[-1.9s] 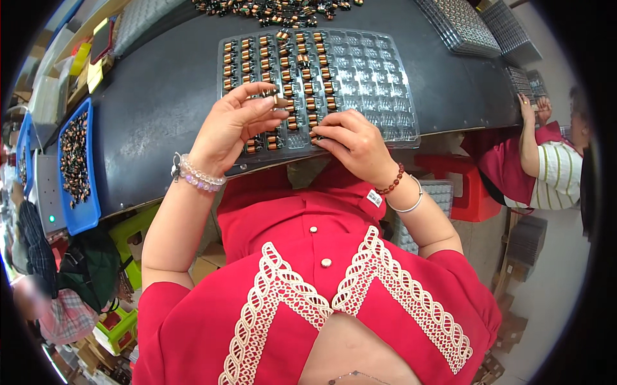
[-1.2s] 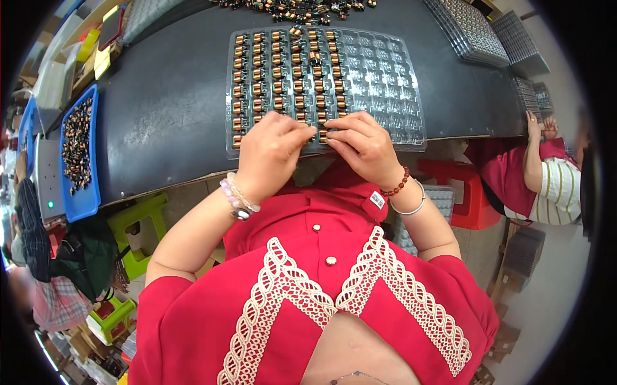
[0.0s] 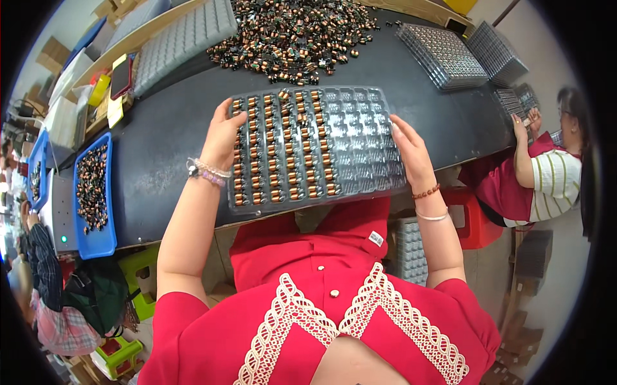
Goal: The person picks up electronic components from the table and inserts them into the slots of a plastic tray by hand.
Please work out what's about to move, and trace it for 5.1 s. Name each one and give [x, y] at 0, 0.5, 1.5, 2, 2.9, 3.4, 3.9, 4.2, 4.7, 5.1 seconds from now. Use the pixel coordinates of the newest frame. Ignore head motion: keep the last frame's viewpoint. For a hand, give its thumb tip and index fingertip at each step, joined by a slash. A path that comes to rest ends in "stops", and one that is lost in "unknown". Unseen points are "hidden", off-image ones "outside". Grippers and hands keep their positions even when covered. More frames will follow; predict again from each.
clear plastic slotted tray: [314, 146] [275, 155] stops
copper coil component: [303, 118] [303, 118] [342, 113] [357, 112] [331, 94] [329, 95] [332, 103] stops
copper coil component: hidden hidden hidden hidden hidden hidden hidden [275, 80] [315, 99] [316, 107]
copper coil component: hidden hidden hidden hidden hidden hidden hidden [333, 67] [352, 83] [350, 84]
left hand: [243, 110]/[234, 98] [228, 126]/[221, 107] [278, 100]/[273, 99] [247, 87]/[245, 79] [298, 106]/[295, 96] [302, 101]/[297, 93] [276, 79]/[271, 75] [279, 87]/[275, 78] [312, 103]/[313, 97] [311, 110]/[311, 107]
right hand: [394, 128]/[390, 116] [286, 145]/[274, 122] [367, 111]/[364, 104] [359, 116]/[359, 111] [332, 100]/[331, 90] [333, 101]/[331, 90] [332, 78]/[332, 63] [333, 72]/[333, 62] [349, 88]/[350, 80] [348, 87]/[347, 80]

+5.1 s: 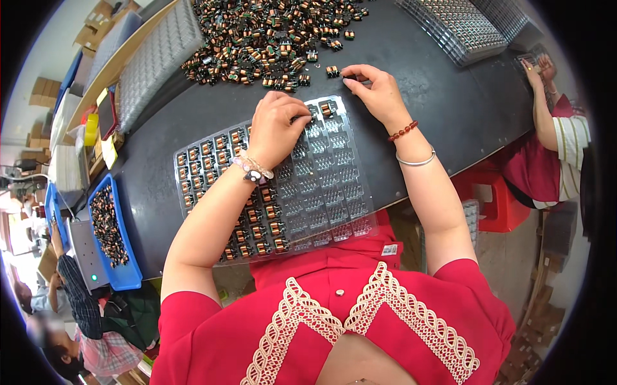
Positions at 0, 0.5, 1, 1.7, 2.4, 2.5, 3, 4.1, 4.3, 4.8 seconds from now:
copper coil component: [347, 78] [341, 82] [331, 97] [332, 104] [331, 125] stops
copper coil component: hidden hidden hidden hidden [264, 90] [262, 90] [276, 121] [279, 139] stops
copper coil component: hidden hidden hidden hidden hidden hidden hidden [286, 93] [279, 98] [276, 104]
copper coil component: hidden hidden hidden [331, 73] [331, 73] [331, 73] [332, 87] [316, 113] [318, 112] [323, 112]
left hand: [306, 118]/[304, 114] [275, 75]/[277, 63] [275, 114]/[271, 109] [271, 87]/[274, 72] [271, 94]/[270, 83] [269, 93]/[267, 83] [284, 122]/[282, 113] [286, 95]/[285, 88] [281, 102]/[280, 94] [274, 110]/[277, 102]
right hand: [345, 81]/[344, 72] [339, 88]/[337, 77] [328, 101]/[325, 93] [333, 109]/[330, 99] [337, 128]/[334, 122] [339, 111]/[336, 104] [335, 91]/[331, 82] [319, 120]/[319, 111] [321, 119]/[319, 109] [327, 117]/[327, 110]

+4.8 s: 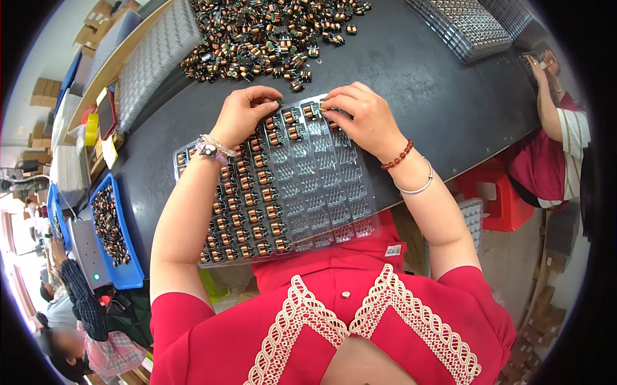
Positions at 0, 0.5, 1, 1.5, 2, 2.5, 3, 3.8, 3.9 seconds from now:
copper coil component: [276, 101] [311, 121] [315, 123] stops
copper coil component: [325, 109] [325, 110] [327, 111] [325, 107] [330, 107] [339, 136] stops
copper coil component: hidden hidden hidden hidden hidden hidden [288, 82] [268, 120] [268, 121]
left hand: [274, 106]/[278, 99] [310, 128]/[309, 119] [313, 130]/[312, 122] [315, 134]/[310, 127] [296, 89]/[295, 75] [292, 90]/[293, 81] [291, 88]/[291, 78] [274, 127]/[273, 117] [273, 127]/[272, 118]
right hand: [329, 114]/[329, 107] [330, 113]/[329, 107] [331, 113]/[329, 106] [330, 112]/[329, 105] [334, 115]/[333, 107] [344, 139]/[345, 133] [340, 43]/[339, 35] [331, 147]/[324, 139] [330, 147]/[324, 139]

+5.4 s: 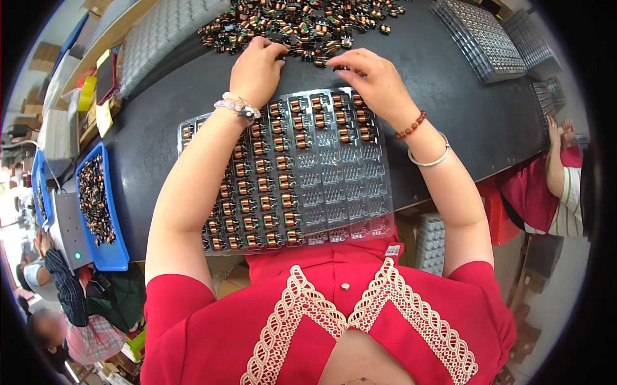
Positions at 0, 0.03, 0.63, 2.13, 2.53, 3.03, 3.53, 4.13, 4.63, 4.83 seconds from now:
copper coil component: hidden hidden hidden [294, 65] [303, 73] [298, 79] [301, 115] [303, 159] stops
copper coil component: [340, 68] [341, 72] [331, 117] [345, 121] [350, 134] [358, 150] [374, 171] [379, 168] [371, 147] [368, 148]
left hand: [278, 62]/[279, 48] [279, 63]/[280, 49] [277, 58]/[281, 53] [290, 74]/[300, 56] [298, 79]/[306, 66] [296, 82]/[302, 64] [301, 120]/[302, 105] [304, 162]/[298, 156] [305, 110]/[305, 98] [304, 65]/[305, 48]
right hand: [341, 72]/[334, 61] [343, 78]/[337, 67] [334, 122]/[332, 109] [357, 130]/[345, 120] [346, 117]/[351, 114] [360, 154]/[361, 144] [377, 173]/[378, 163] [382, 170]/[383, 164] [375, 153]/[377, 149] [375, 151]/[378, 149]

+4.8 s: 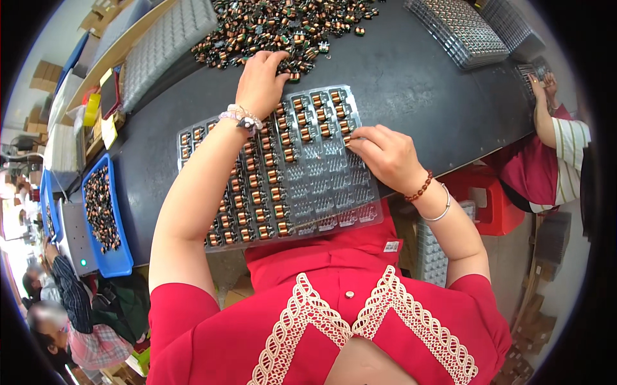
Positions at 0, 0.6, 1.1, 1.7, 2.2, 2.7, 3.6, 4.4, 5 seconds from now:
copper coil component: [286, 73] [281, 81] [315, 154] [311, 151] stops
left hand: [288, 73]/[287, 58] [278, 79]/[286, 71] [306, 152]/[313, 146] [273, 81]/[267, 70] [299, 100]/[296, 95] [325, 143]/[320, 138] [284, 76]/[285, 66] [288, 66]/[286, 71] [285, 156]/[283, 149]
right hand: [358, 145]/[361, 143] [328, 47]/[330, 31] [345, 76]/[345, 72] [347, 75]/[348, 69] [344, 110]/[338, 99] [341, 112]/[337, 102] [352, 129]/[348, 118] [366, 83]/[365, 71] [354, 67]/[357, 58]

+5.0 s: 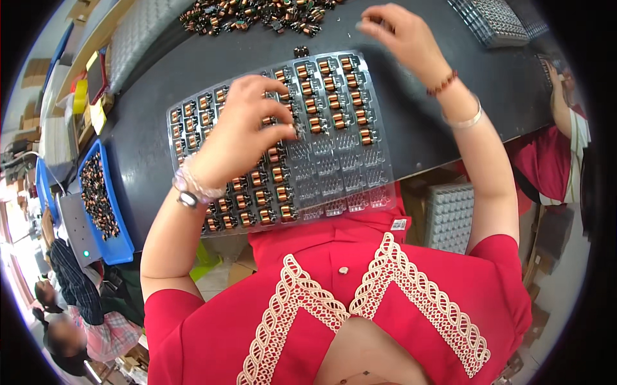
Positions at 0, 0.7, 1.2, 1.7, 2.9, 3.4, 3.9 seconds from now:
left hand: [287, 131]/[284, 124] [302, 50]/[302, 40] [292, 46]/[282, 38] [311, 134]/[313, 120] [282, 33]/[278, 22] [287, 34]/[289, 22] [282, 102]/[275, 84]
right hand: [365, 31]/[369, 21] [361, 112]/[354, 95] [363, 121]/[358, 110] [351, 144]/[349, 133] [355, 155]/[355, 148] [344, 58]/[336, 41] [326, 23]/[324, 11]

